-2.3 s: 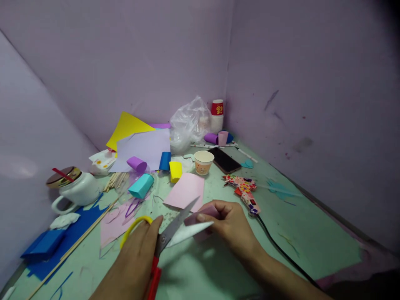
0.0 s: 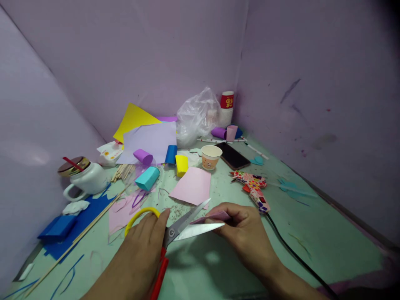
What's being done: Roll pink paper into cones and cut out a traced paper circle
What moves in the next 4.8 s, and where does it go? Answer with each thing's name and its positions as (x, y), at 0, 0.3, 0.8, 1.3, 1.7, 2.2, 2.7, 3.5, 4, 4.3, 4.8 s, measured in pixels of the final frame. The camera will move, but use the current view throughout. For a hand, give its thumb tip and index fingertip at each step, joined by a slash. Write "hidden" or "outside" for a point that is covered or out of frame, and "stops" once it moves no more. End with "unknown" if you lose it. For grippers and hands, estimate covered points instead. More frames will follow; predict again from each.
left hand: (153, 248)/(170, 214) (149, 246)/(169, 216) (148, 244)/(169, 216) (148, 247)/(170, 220) (147, 248)/(171, 222) (149, 249)/(172, 224) (157, 247)/(173, 216) (154, 245)/(173, 220) (157, 239)/(173, 213) (155, 237)/(172, 213) (155, 241)/(173, 217)

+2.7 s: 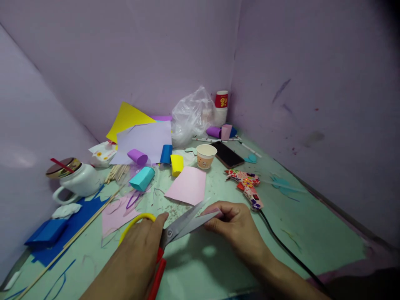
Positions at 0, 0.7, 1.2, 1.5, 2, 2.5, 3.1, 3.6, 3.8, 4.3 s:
rolled pink paper cone: (211, 212) (211, 216) (211, 211) (209, 216) (206, 216) (203, 214) (201, 212) stops
left hand: (152, 248)/(168, 216) (149, 246)/(169, 220) (152, 240)/(168, 214) (150, 238)/(168, 213) (150, 242)/(169, 217) (151, 246)/(170, 219) (152, 245)/(168, 217) (148, 246)/(166, 214) (145, 244)/(166, 220) (144, 245)/(167, 222)

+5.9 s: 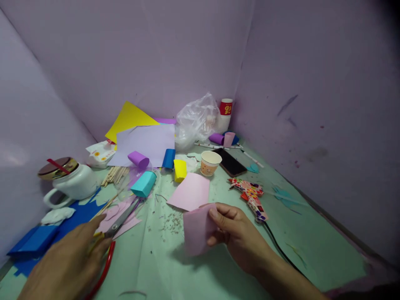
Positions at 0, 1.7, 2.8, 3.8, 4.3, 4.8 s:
rolled pink paper cone: (199, 228) (223, 240) (202, 251) (209, 264) (212, 264) (215, 261)
left hand: (107, 230)/(107, 214) (202, 221)/(198, 232) (206, 252)/(192, 206) (202, 240)/(209, 235) (203, 237)/(213, 239) (200, 249)/(216, 244)
right hand: (207, 210)/(195, 214) (205, 268)/(209, 196) (219, 293)/(199, 205) (208, 240)/(201, 239) (215, 233)/(201, 234) (218, 242)/(206, 241)

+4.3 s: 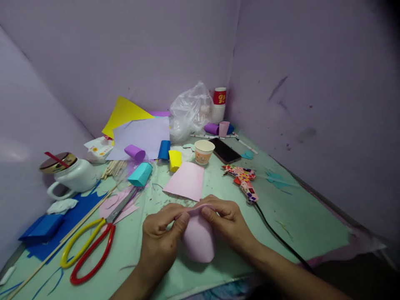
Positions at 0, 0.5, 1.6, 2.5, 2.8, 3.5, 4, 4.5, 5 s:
rolled pink paper cone: (198, 235) (199, 231) (188, 239) (204, 222) (209, 211) (199, 210) (193, 198) (204, 153) (226, 177)
flat pink paper piece: (186, 181) (186, 181) (186, 181) (186, 181) (186, 181) (186, 181) (186, 181) (185, 184) (211, 227)
left hand: (190, 214)/(199, 214) (188, 224)/(198, 216) (180, 204)/(188, 211) (184, 213)/(190, 204) (179, 208)/(183, 189) (186, 236)/(199, 202) (197, 221)/(193, 194) (166, 201)/(168, 179) (208, 246)/(206, 230)
right hand: (201, 210)/(190, 212) (203, 217)/(192, 216) (201, 217)/(193, 214) (230, 248)/(206, 235) (207, 224)/(207, 223) (195, 229)/(203, 236) (194, 210)/(195, 205) (206, 158)/(211, 159) (227, 189)/(226, 184)

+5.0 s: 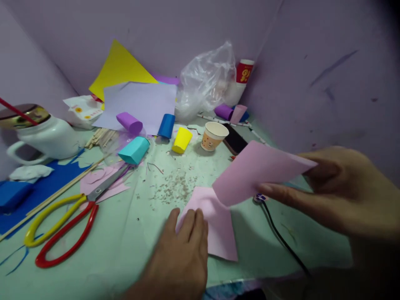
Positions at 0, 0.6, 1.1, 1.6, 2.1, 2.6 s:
rolled pink paper cone: (256, 172) (254, 208) (235, 222) (228, 230) (231, 235) (228, 235)
flat pink paper piece: (211, 223) (213, 218) (207, 209) stops
left hand: (208, 246)/(206, 224) (207, 238)/(212, 215) (196, 230)/(207, 207) stops
right hand: (255, 189)/(255, 182) (260, 226)/(248, 213) (243, 240)/(244, 248) (246, 247)/(238, 261) (255, 259)/(238, 270) (247, 254)/(234, 269)

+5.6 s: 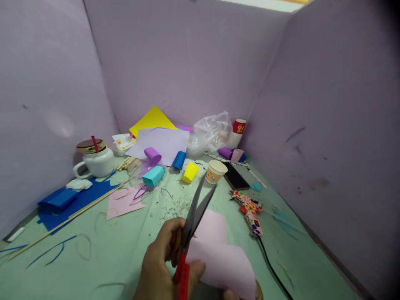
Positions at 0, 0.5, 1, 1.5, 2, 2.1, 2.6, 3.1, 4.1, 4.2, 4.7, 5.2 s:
scissors with red and yellow handles: (185, 242) (193, 233) (168, 233) (189, 243) (166, 249) (164, 256) (171, 257) (171, 258) stops
rolled pink paper cone: (222, 265) (208, 254) (204, 234) (212, 248) (224, 233) (223, 237) (221, 238) (220, 238) (221, 241) stops
left hand: (201, 255)/(186, 228) (205, 248)/(198, 227) (198, 245)/(187, 231) (193, 254)/(204, 239) (160, 256)/(178, 228) (152, 263)/(171, 230) (152, 270)/(176, 232) (153, 264)/(177, 233) (148, 265)/(175, 233) (148, 264)/(175, 233) (149, 262)/(176, 231) (148, 265)/(176, 234)

